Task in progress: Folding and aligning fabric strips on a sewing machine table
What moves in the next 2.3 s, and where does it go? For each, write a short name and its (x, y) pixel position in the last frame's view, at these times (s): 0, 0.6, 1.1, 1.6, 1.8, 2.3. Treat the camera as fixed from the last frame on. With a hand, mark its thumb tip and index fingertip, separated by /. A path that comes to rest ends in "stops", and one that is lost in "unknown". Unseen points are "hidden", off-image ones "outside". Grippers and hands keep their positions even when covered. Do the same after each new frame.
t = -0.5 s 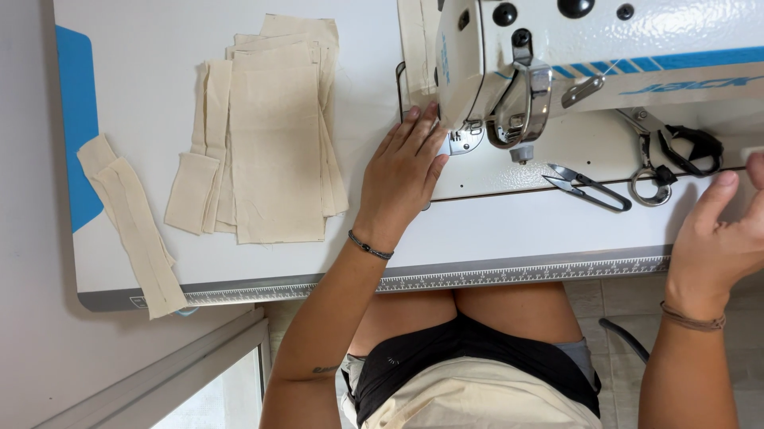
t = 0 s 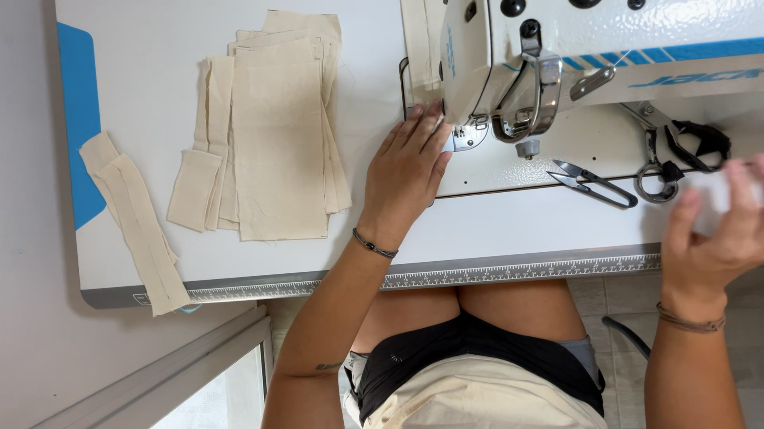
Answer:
black thread snips: (593, 185) (586, 187) (485, 197) (436, 185) stops
stitched beige fabric strip: (421, 45) (436, 21) (383, 67) (329, 170) (332, 177) (332, 182)
left hand: (446, 150)/(449, 124) (429, 60)/(416, 59) (397, 77)/(385, 65) (347, 173)/(324, 161) (348, 178)/(323, 167) (340, 184)/(322, 174)
right hand: (703, 188)/(736, 163) (595, 206)/(593, 170) (491, 191)/(462, 199) (439, 177)/(415, 194) (435, 173)/(415, 190) (433, 175)/(424, 197)

